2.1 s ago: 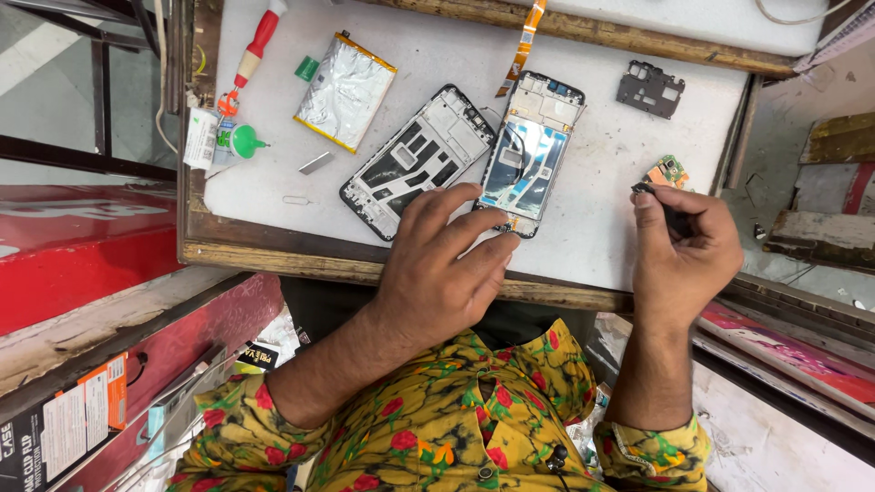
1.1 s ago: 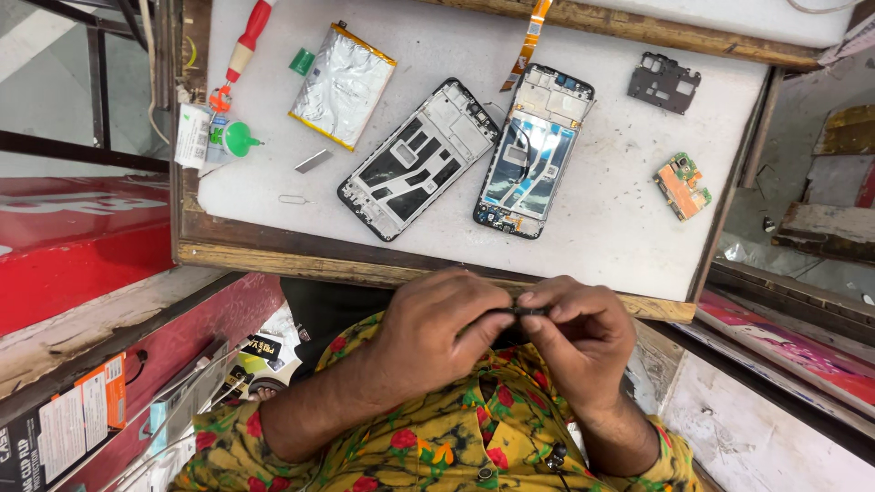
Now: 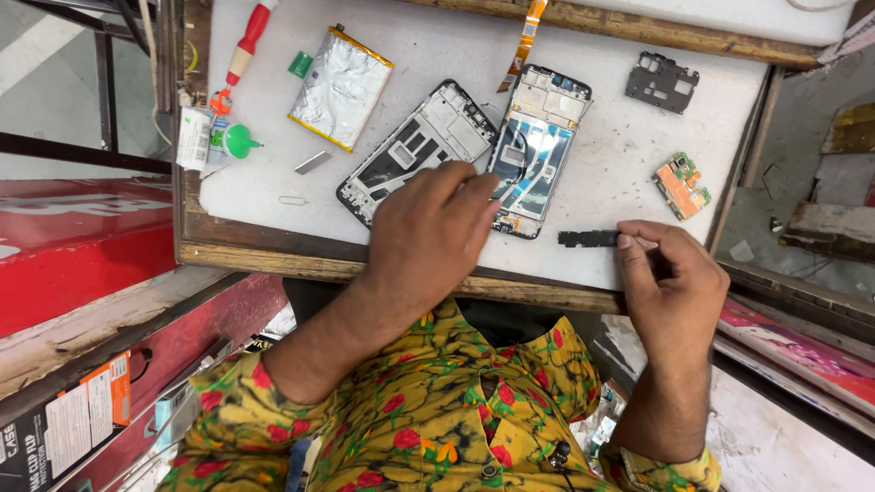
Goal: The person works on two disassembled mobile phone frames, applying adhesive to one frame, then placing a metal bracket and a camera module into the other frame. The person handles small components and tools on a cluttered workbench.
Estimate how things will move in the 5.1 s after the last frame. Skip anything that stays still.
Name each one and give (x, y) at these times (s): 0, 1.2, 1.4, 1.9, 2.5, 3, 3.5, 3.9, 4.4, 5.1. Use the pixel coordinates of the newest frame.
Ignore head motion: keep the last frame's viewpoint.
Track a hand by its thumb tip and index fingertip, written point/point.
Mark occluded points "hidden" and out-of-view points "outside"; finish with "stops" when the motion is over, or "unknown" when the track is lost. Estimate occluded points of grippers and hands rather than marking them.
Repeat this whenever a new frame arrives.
black flex cable with orange tip: (522, 152) (537, 209) (559, 205) (565, 204) (546, 213) (511, 210) (529, 209) (535, 205) stops
phone frame with black and silver interior: (417, 156) (417, 156) (417, 156) (412, 146) (411, 136) stops
left hand: (494, 211)/(490, 178) (506, 278)/(519, 256) (496, 249)/(508, 215) (474, 237)/(471, 186) (504, 243)/(501, 210) (503, 211)/(500, 204) (514, 208)/(507, 203) stops
right hand: (627, 235)/(632, 225) (531, 245)/(529, 242) (542, 238)/(539, 245) (548, 231)/(543, 234) (537, 234)/(531, 237) (544, 244)/(541, 231) (525, 254)/(522, 228) (526, 255)/(517, 223) (519, 251)/(518, 220) (518, 250)/(515, 225)

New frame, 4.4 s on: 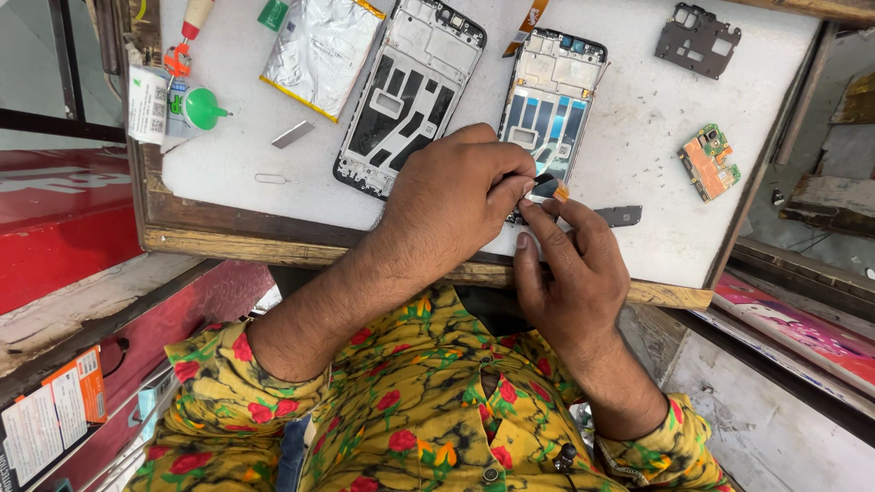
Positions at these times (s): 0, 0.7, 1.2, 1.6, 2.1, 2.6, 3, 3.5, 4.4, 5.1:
black flex cable with orange tip: (544, 184) (546, 186) (543, 194) (544, 206) (547, 185) (557, 161) (563, 156) (563, 156) (552, 185) (546, 184)
left hand: (529, 184)/(522, 178) (528, 184)/(522, 181) (522, 184)/(518, 175) (489, 247)/(513, 203) (490, 250)/(507, 206) (486, 250)/(516, 203) (491, 251)/(512, 204) (489, 256)/(517, 204) (491, 250)/(514, 204) (480, 249)/(507, 206)
right hand: (528, 237)/(529, 203) (527, 236)/(526, 209) (525, 235)/(525, 209) (529, 232)/(529, 211) (547, 222)/(535, 194) (544, 224)/(530, 194) (542, 221)/(533, 192) (545, 223)/(531, 188) (557, 226)/(548, 198) (643, 236)/(653, 213)

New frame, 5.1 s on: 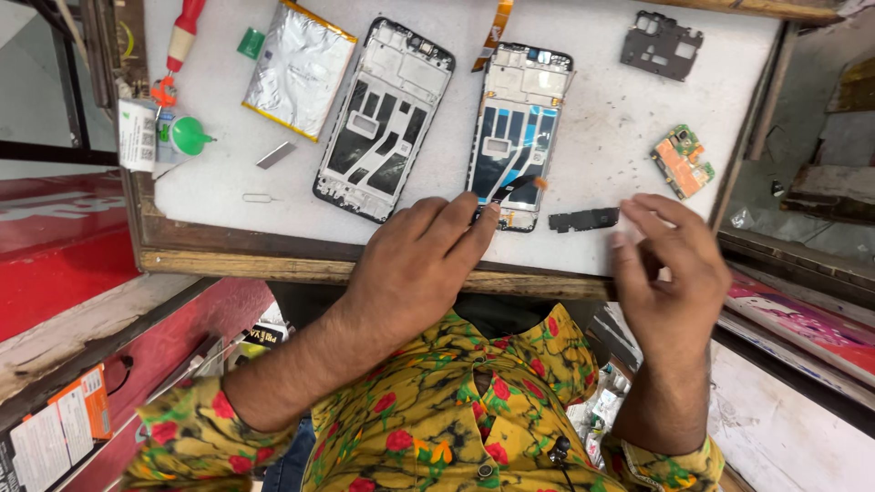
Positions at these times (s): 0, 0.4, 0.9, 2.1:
black plastic speaker cover strip: (584, 220) (577, 232) (538, 246) (509, 222)
left hand: (463, 251)/(486, 207) (462, 276)/(477, 245) (504, 271)/(519, 244) (481, 241)/(486, 211)
right hand: (623, 234)/(630, 211) (598, 237)/(607, 229) (563, 245)/(584, 247) (574, 215)/(578, 205)

